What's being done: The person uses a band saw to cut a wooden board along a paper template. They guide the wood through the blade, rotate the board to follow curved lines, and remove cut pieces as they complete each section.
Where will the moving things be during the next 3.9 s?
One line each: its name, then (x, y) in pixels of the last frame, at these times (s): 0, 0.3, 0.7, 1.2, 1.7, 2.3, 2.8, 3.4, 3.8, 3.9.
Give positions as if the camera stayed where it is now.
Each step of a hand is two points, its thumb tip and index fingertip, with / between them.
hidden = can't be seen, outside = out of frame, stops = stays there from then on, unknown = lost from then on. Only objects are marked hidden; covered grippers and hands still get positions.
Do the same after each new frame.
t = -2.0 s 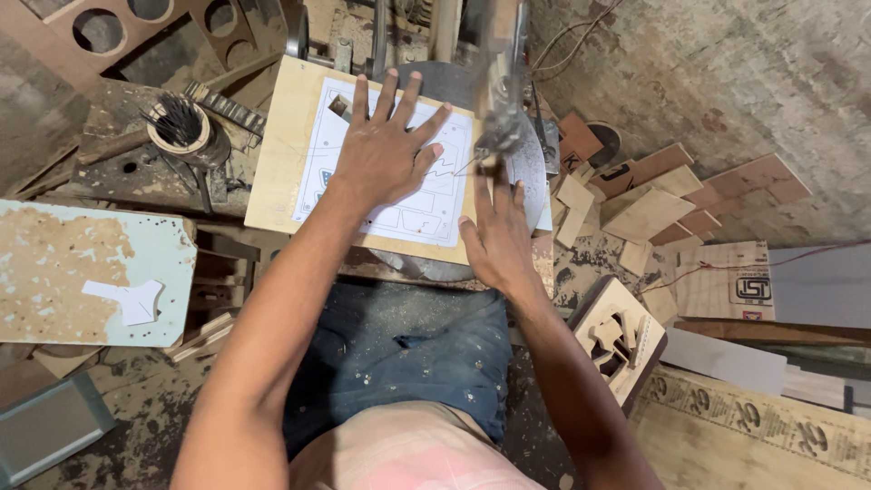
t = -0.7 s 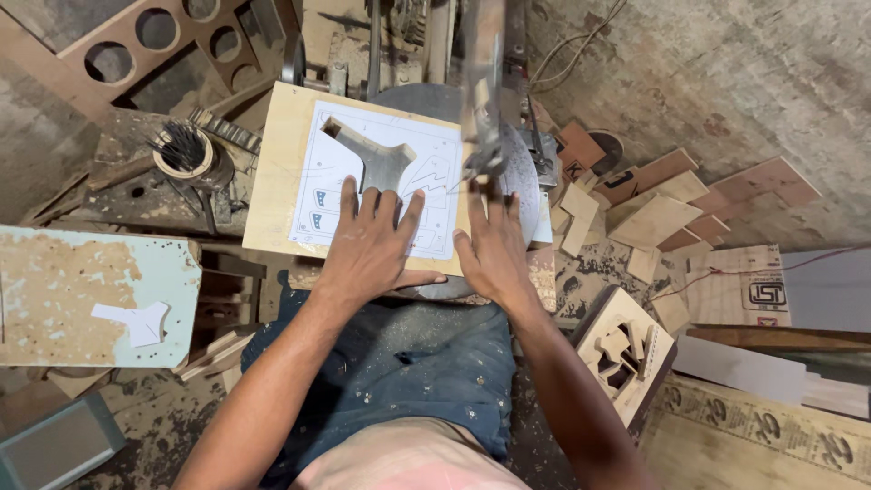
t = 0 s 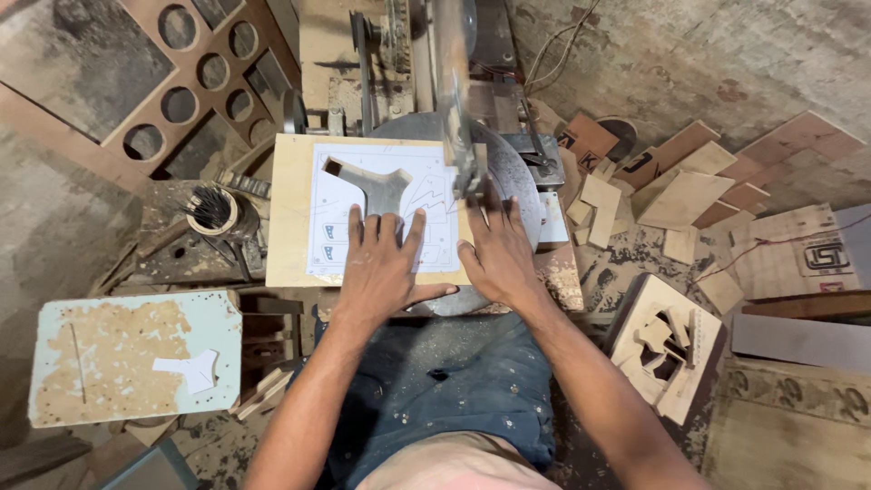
plywood board with white paper template: (370, 211) (377, 209) (379, 204) (381, 202) (379, 201) (378, 206) (375, 216) (386, 254) (428, 278) (426, 277)
left hand: (453, 291)/(417, 211) (451, 289)/(417, 210) (453, 287)/(416, 204) (453, 288)/(416, 203) (425, 184)/(430, 148) (419, 185)/(424, 146) (415, 191)/(415, 153) (397, 214)/(377, 171) (420, 324)/(383, 252) (424, 408)/(428, 311)
right hand: (460, 246)/(472, 191) (461, 246)/(469, 189) (460, 241)/(476, 182) (459, 236)/(474, 188) (458, 237)/(468, 216) (461, 251)/(471, 219) (465, 250)/(474, 222) (465, 241)/(471, 206) (467, 222)/(464, 217) (467, 220)/(460, 210)

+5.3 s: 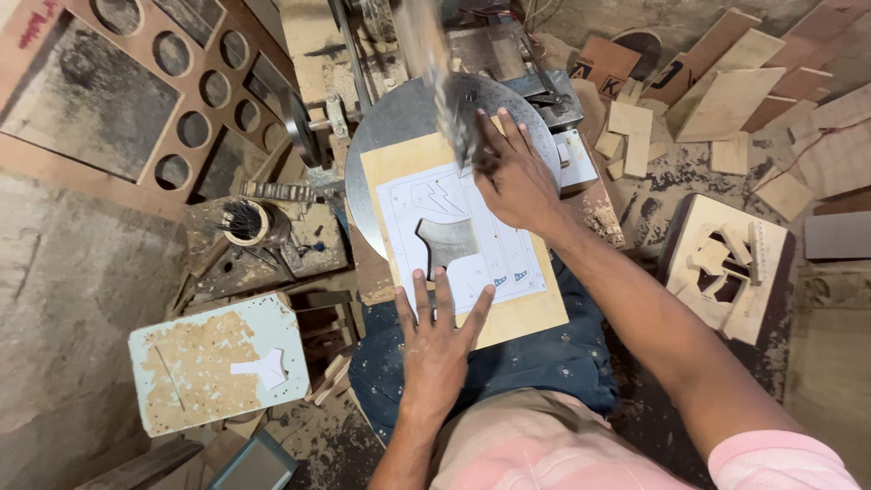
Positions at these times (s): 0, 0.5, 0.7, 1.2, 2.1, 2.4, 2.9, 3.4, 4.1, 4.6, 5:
plywood board with white paper template: (463, 240) (463, 237) (462, 234) (461, 229) (459, 220) (460, 219) (460, 214) (460, 209) (458, 208) (457, 204) (457, 201)
left hand: (455, 325)/(490, 287) (461, 324)/(491, 283) (454, 322)/(490, 281) (453, 315)/(489, 277) (454, 307)/(489, 268) (455, 304)/(488, 265) (452, 300)/(488, 259) (454, 295)/(489, 254) (461, 289)/(488, 250) (462, 285)/(488, 247) (461, 307)/(475, 249)
right hand: (480, 175)/(481, 173) (476, 170)/(474, 165) (478, 170)/(482, 167) (475, 163)/(478, 161) (473, 155)/(464, 113) (479, 159)/(468, 127) (473, 159)/(468, 138) (486, 150)/(484, 79) (491, 154)/(477, 85) (484, 147)/(469, 76) (487, 144)/(462, 87)

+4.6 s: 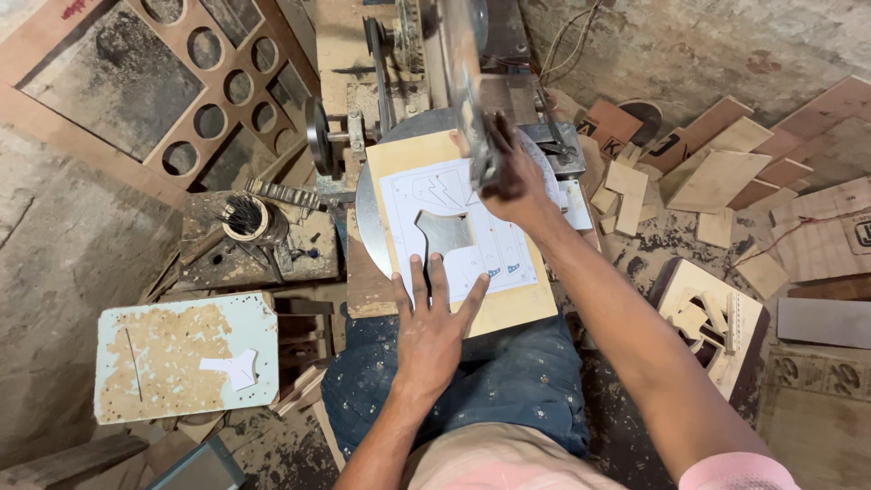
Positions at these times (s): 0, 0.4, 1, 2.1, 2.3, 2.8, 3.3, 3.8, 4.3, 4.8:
plywood board with white paper template: (460, 231) (460, 229) (458, 234) (485, 219) (483, 220) (485, 216) (481, 212) (482, 211) (483, 208) (482, 202)
left hand: (453, 311)/(485, 276) (450, 332)/(471, 277) (438, 194)/(440, 161) (428, 222)/(422, 178) (431, 221)/(437, 180) (434, 219)/(438, 180) (434, 213)/(436, 176) (434, 214)/(435, 174) (434, 209)/(435, 173) (434, 206)/(432, 169)
right hand: (493, 183)/(488, 116) (496, 181)/(480, 124) (498, 266)/(512, 227) (502, 200)/(492, 169) (504, 200)/(502, 164) (490, 252)/(501, 207) (489, 244)/(504, 196) (492, 243)/(510, 194) (491, 237)/(509, 185) (493, 231)/(508, 177)

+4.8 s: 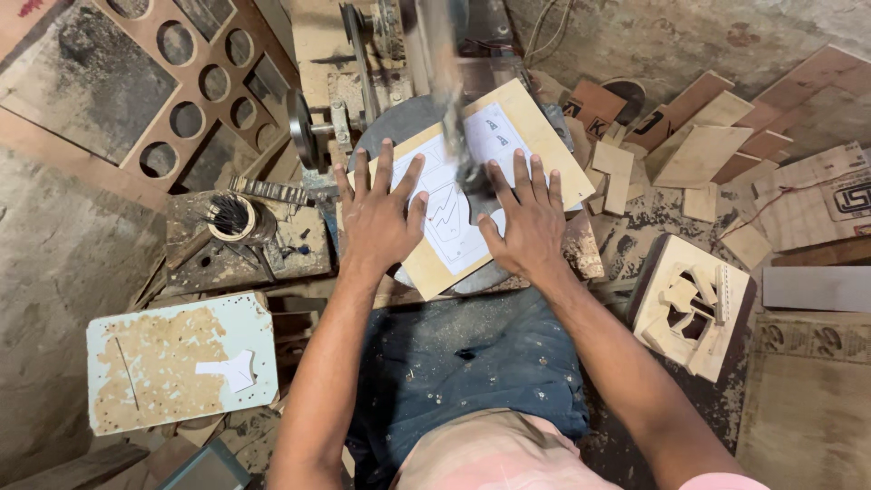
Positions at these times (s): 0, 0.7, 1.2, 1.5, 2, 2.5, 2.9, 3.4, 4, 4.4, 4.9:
plywood board with white paper template: (471, 189) (468, 184) (465, 178) (464, 176) (464, 172) (464, 168) (464, 165) (464, 160) (460, 155) (457, 152) (446, 150)
left hand: (423, 196)/(419, 158) (420, 192)/(413, 155) (419, 189)/(411, 151) (418, 188)/(408, 150) (419, 184)/(408, 147) (418, 180)/(407, 141) (417, 172)/(408, 135) (417, 168)/(407, 131) (415, 166)/(404, 129) (413, 167)/(398, 129) (409, 174)/(393, 141)
right hand: (483, 217)/(496, 163) (482, 211)/(491, 153) (482, 208)/(487, 148) (482, 205)/(486, 144) (484, 201)/(485, 139) (484, 195)/(486, 133) (482, 193)/(485, 131) (482, 187)/(483, 126) (482, 186)/(483, 125) (481, 183)/(477, 122) (468, 216)/(506, 172)

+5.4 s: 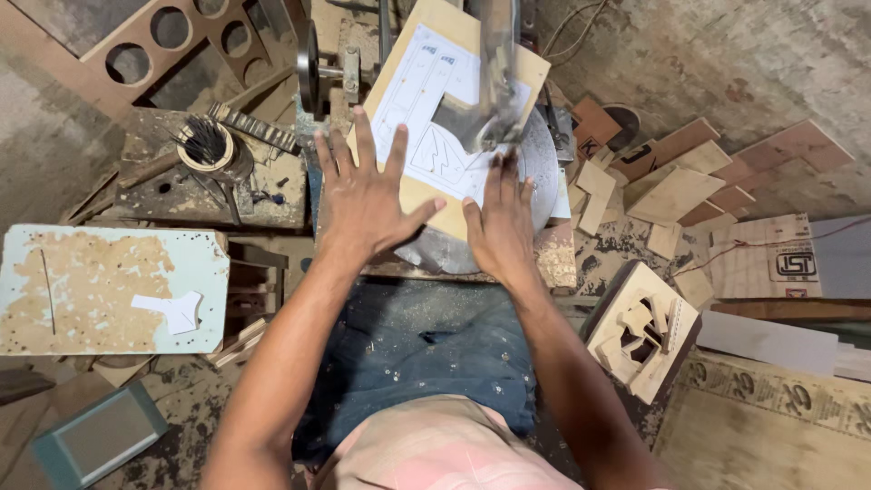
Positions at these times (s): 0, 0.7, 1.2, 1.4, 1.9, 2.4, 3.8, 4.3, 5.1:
plywood board with white paper template: (448, 116) (412, 129) (413, 126) (414, 125) (407, 128) (400, 134) (391, 196) (396, 211) (398, 210)
left hand: (442, 196)/(400, 124) (460, 232)/(409, 172) (460, 225)/(407, 168) (462, 224)/(409, 165) (465, 222)/(408, 166) (460, 229)/(408, 175) (463, 294)/(458, 256) (497, 280)/(480, 247) (452, 287)/(438, 216)
right hand: (469, 201)/(504, 154) (485, 182)/(492, 152) (486, 177)/(489, 161) (484, 172)/(489, 153) (483, 169)/(491, 149) (467, 206)/(494, 167) (475, 189)/(472, 161) (478, 179)/(475, 162) (474, 174)/(472, 161)

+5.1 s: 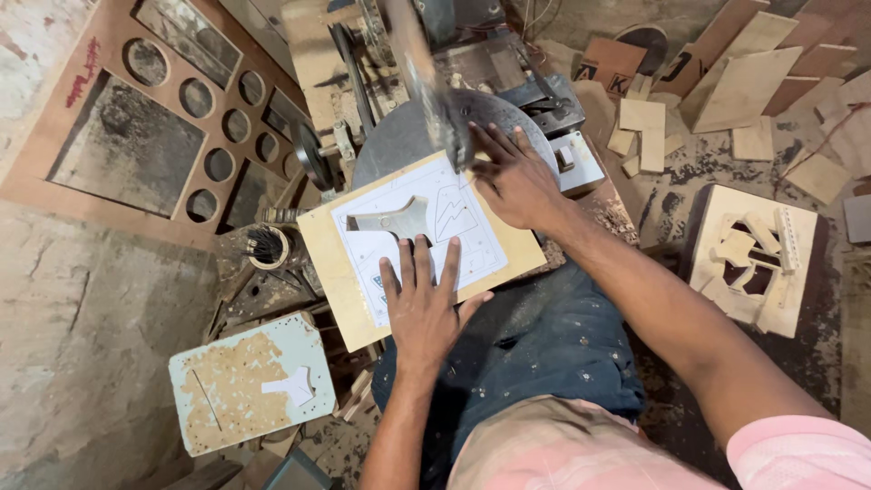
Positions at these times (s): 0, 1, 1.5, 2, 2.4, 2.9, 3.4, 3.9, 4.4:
plywood board with white paper template: (419, 245) (417, 235) (414, 231) (403, 218) (401, 215) (404, 215) (407, 221) stops
left hand: (491, 296)/(451, 238) (489, 290)/(450, 219) (485, 287)/(447, 213) (485, 279)/(446, 203) (485, 274)/(447, 200) (486, 271)/(448, 197) (468, 295)/(453, 206) (435, 295)/(453, 218) (450, 301)/(455, 207)
right hand: (476, 183)/(473, 170) (476, 177)/(477, 166) (476, 172)/(475, 161) (482, 162)/(487, 102) (479, 158)/(462, 114) (548, 111)/(538, 85) (539, 190)/(530, 138) (604, 214)/(585, 211) (456, 291)/(467, 236)

